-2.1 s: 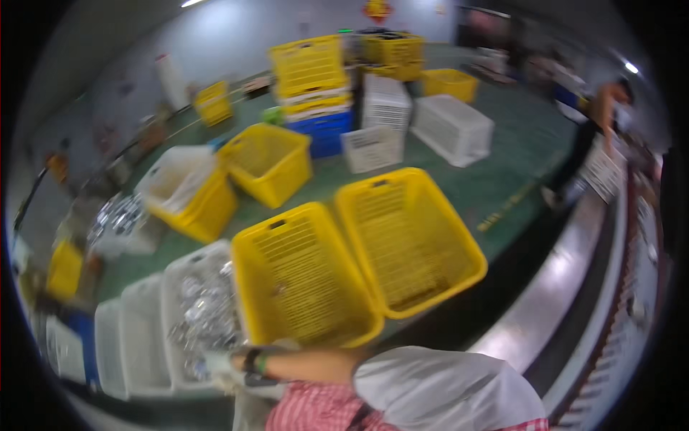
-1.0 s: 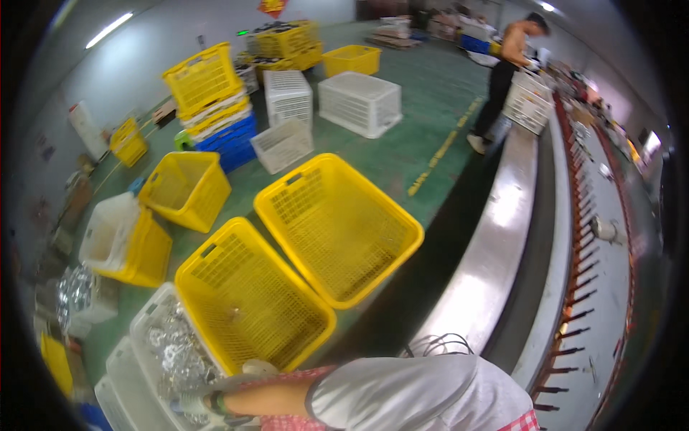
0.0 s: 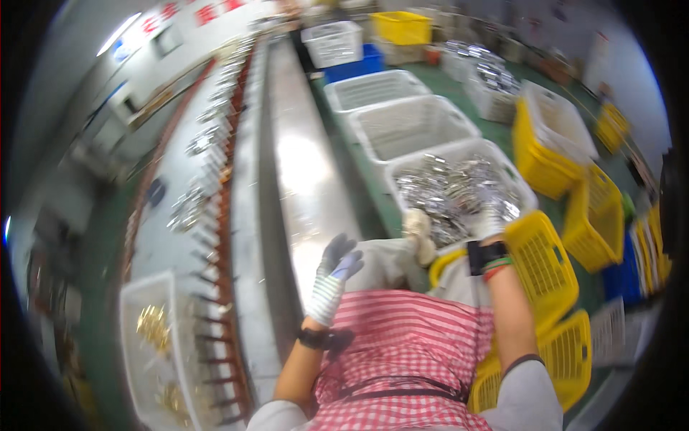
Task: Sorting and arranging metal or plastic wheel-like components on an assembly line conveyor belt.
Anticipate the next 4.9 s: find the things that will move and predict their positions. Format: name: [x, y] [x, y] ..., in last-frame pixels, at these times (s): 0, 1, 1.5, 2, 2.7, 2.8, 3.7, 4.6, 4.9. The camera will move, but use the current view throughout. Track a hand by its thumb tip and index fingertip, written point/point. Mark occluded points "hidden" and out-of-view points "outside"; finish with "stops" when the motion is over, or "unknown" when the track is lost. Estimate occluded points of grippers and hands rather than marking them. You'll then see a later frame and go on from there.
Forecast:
silver spoked wheel: [188, 210] [170, 276] [148, 227] [120, 219] [422, 193] [454, 164] hidden hidden hidden
silver spoked wheel: [205, 140] [205, 140] [178, 207] [152, 196] [415, 187] [446, 162] hidden hidden hidden
silver spoked wheel: hidden [175, 151] [175, 151] [175, 151] [175, 151] [175, 151] [142, 230] [369, 231] [448, 177]
silver spoked wheel: hidden [192, 119] [192, 119] [192, 119] [192, 119] [192, 119] [192, 119] [358, 224] [442, 172]
left hand: [350, 256]/[344, 237] [176, 296]/[183, 288] [163, 232]/[169, 229] [144, 250]/[139, 234] [317, 239]/[312, 221] [260, 230]/[262, 218] [159, 246]/[162, 235] [335, 244]/[338, 240] [206, 222]/[219, 213]
right hand: [460, 210]/[463, 200] [476, 185]/[470, 187] [468, 185]/[463, 187] [398, 206]/[390, 209] [443, 187]/[431, 189] [472, 171]/[456, 175] [465, 186]/[456, 189] [376, 236]/[365, 224] [454, 190]/[444, 190]

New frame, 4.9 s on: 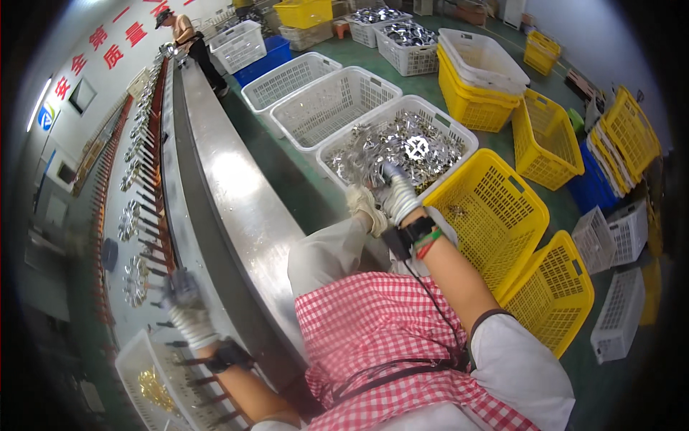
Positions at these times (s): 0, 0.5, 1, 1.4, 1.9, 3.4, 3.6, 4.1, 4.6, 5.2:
silver spoked wheel: [136, 280] [119, 308] [118, 292] [103, 275] [454, 208] hidden hidden hidden hidden hidden
silver spoked wheel: [129, 220] [129, 220] [134, 285] [121, 266] [459, 191] hidden hidden hidden hidden hidden
silver spoked wheel: [130, 176] [130, 176] [130, 176] [130, 176] [130, 176] [116, 269] [349, 241] [469, 225] hidden hidden
silver spoked wheel: hidden hidden [106, 197] [106, 197] [106, 197] [117, 283] [327, 228] [459, 227] hidden hidden
silver spoked wheel: hidden hidden hidden hidden [114, 195] [114, 195] [114, 195] [114, 195] [151, 319] [130, 319]
left hand: [164, 288]/[172, 273] [136, 318]/[135, 304] [133, 298]/[132, 290] [134, 304]/[129, 280] [385, 230]/[371, 201] [130, 293]/[134, 273] [302, 255]/[307, 239] [215, 273]/[222, 258] [160, 334]/[167, 318] [150, 328]/[143, 321]
right hand: [385, 168]/[375, 171] [373, 182]/[368, 184] [376, 187]/[371, 189] [350, 209]/[336, 201] [468, 210]/[460, 208] [393, 207]/[375, 201] [381, 218]/[357, 212] [485, 212]/[476, 212] [404, 200]/[391, 198] [392, 209]/[379, 208]

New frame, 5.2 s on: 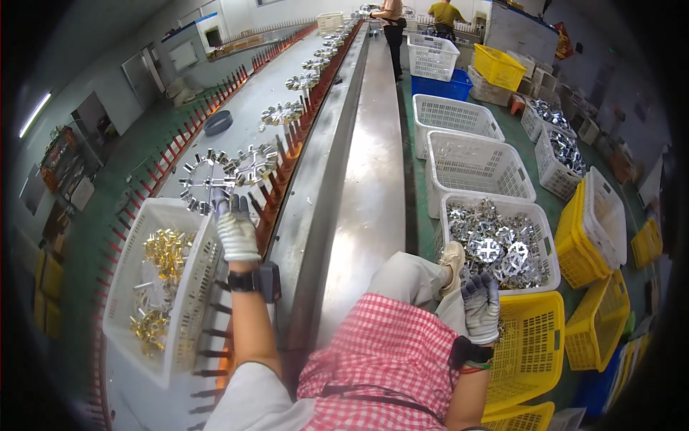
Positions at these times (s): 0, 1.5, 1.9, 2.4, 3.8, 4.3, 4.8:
silver spoked wheel: [282, 112] [233, 198] [218, 156] [234, 136] hidden hidden hidden
silver spoked wheel: [303, 81] [303, 81] [257, 150] [318, 162] hidden hidden hidden
silver spoked wheel: hidden [298, 98] [298, 98] hidden hidden [269, 290] [222, 319]
left hand: [220, 204]/[217, 193] [229, 202]/[240, 195] [221, 166]/[230, 163] [253, 176]/[266, 161] [191, 207]/[198, 200] [215, 272]/[208, 248] [160, 308]/[166, 295]
right hand: [493, 282]/[484, 274] [529, 334]/[522, 328] [529, 327]/[522, 319] [498, 305]/[492, 291] [432, 415]/[440, 426] [429, 420]/[435, 428] [429, 409]/[432, 413]

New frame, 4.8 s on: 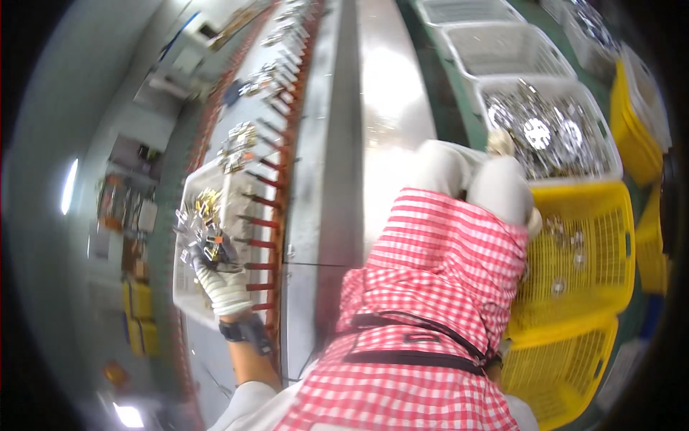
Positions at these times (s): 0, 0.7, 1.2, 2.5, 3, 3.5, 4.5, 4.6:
silver spoked wheel: [205, 228] [179, 227] [120, 284] [206, 161] [132, 94] [574, 254] hidden hidden
silver spoked wheel: [238, 145] [232, 208] [175, 275] [235, 148] [148, 109] [577, 260] hidden hidden
silver spoked wheel: [262, 81] [262, 81] [262, 81] [258, 127] [157, 79] [577, 235] hidden hidden
silver spoked wheel: hidden [177, 105] [177, 105] [177, 105] [177, 105] [177, 105] [169, 208] [168, 211]
left hand: [193, 250]/[198, 238] [230, 231]/[221, 222] [182, 306]/[182, 286] [268, 167]/[252, 165] [166, 173]/[154, 163] [548, 244]/[557, 211] [225, 236]/[232, 221] [224, 241]/[230, 227]
right hand: [503, 334]/[507, 339] [382, 165]/[373, 144] [182, 251]/[192, 234] [243, 127]/[239, 127] [184, 138]/[179, 115] [584, 274]/[578, 258] [513, 120]/[498, 122] [473, 115]/[460, 126]

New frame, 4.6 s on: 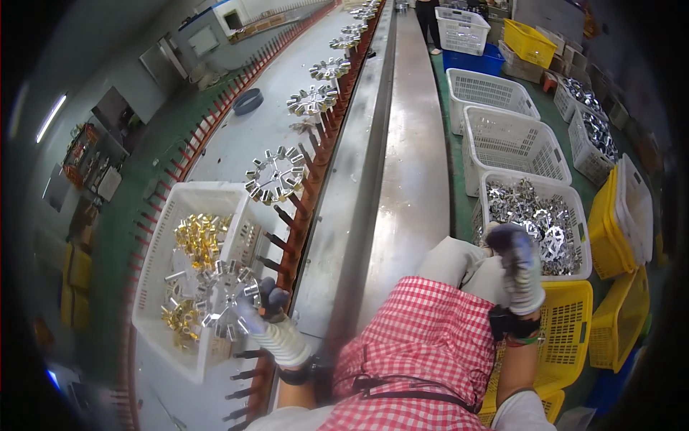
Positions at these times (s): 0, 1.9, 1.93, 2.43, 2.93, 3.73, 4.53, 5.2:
silver spoked wheel: [229, 298] [560, 318] [554, 344] hidden hidden hidden hidden hidden
silver spoked wheel: [276, 175] [548, 315] [545, 341] hidden hidden hidden hidden hidden
silver spoked wheel: [312, 99] [214, 173] [217, 164] [509, 306] [530, 380] hidden hidden hidden
silver spoked wheel: [329, 68] [244, 170] [244, 158] [519, 285] [526, 370] hidden hidden hidden
silver spoked wheel: hidden [390, 127] [390, 127] [390, 127] [390, 127] [270, 208] [225, 212] [520, 334]
silver spoked wheel: hidden [394, 82] [394, 82] [394, 82] [394, 82] [394, 82] [267, 199] [516, 307]
left hand: [241, 304]/[243, 284] [244, 185]/[252, 172] [235, 185]/[244, 169] [489, 301]/[488, 292] [479, 256]/[479, 236] [263, 218]/[269, 212] [238, 218]/[243, 207] [499, 330]/[510, 301]
right hand: [516, 240]/[498, 241] [546, 324]/[548, 321] [539, 339]/[543, 338] [556, 357]/[547, 346] [536, 389]/[533, 381] [534, 368]/[527, 368] [533, 292]/[521, 285] [535, 319]/[528, 301]

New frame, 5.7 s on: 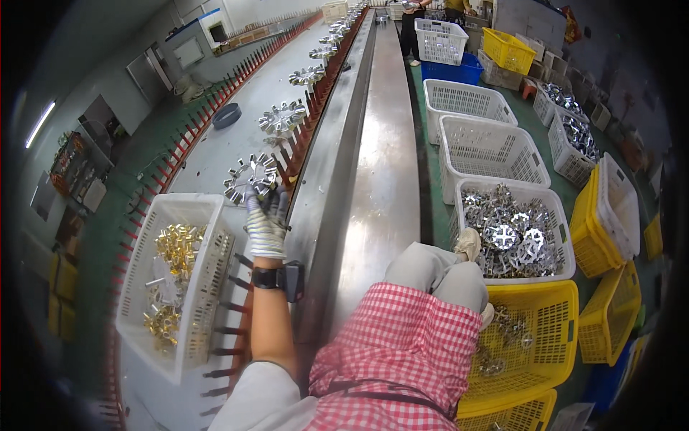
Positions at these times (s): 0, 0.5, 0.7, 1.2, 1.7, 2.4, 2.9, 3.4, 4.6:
silver spoked wheel: [251, 178] [216, 155] [227, 165] [211, 198] [184, 248] [418, 304] hidden hidden hidden
silver spoked wheel: [282, 116] [282, 116] [282, 116] [249, 168] [200, 224] [423, 273] hidden hidden hidden
silver spoked wheel: [307, 75] [307, 75] [307, 75] [307, 75] [307, 75] [307, 75] [217, 224] [228, 170] hidden
silver spoked wheel: [323, 52] [323, 52] [323, 52] [323, 52] [323, 52] [323, 52] [323, 52] [264, 167] hidden
silver spoked wheel: hidden hidden hidden [285, 95] [285, 95] [285, 95] [285, 95] [285, 95] [253, 173]
left hand: [250, 192]/[263, 187] [230, 187]/[239, 172] [238, 172]/[243, 165] [218, 210]/[223, 202] [189, 262]/[198, 246] [398, 314]/[399, 285] [208, 242]/[221, 225] [231, 177]/[252, 173] [232, 199]/[244, 189]
right hand: [521, 416]/[515, 420] [520, 385]/[518, 387] [529, 363]/[529, 365] [538, 314]/[542, 304] [411, 283]/[390, 250] [451, 280]/[444, 260] [523, 422]/[516, 425] [530, 373]/[531, 376] [522, 420]/[516, 419]

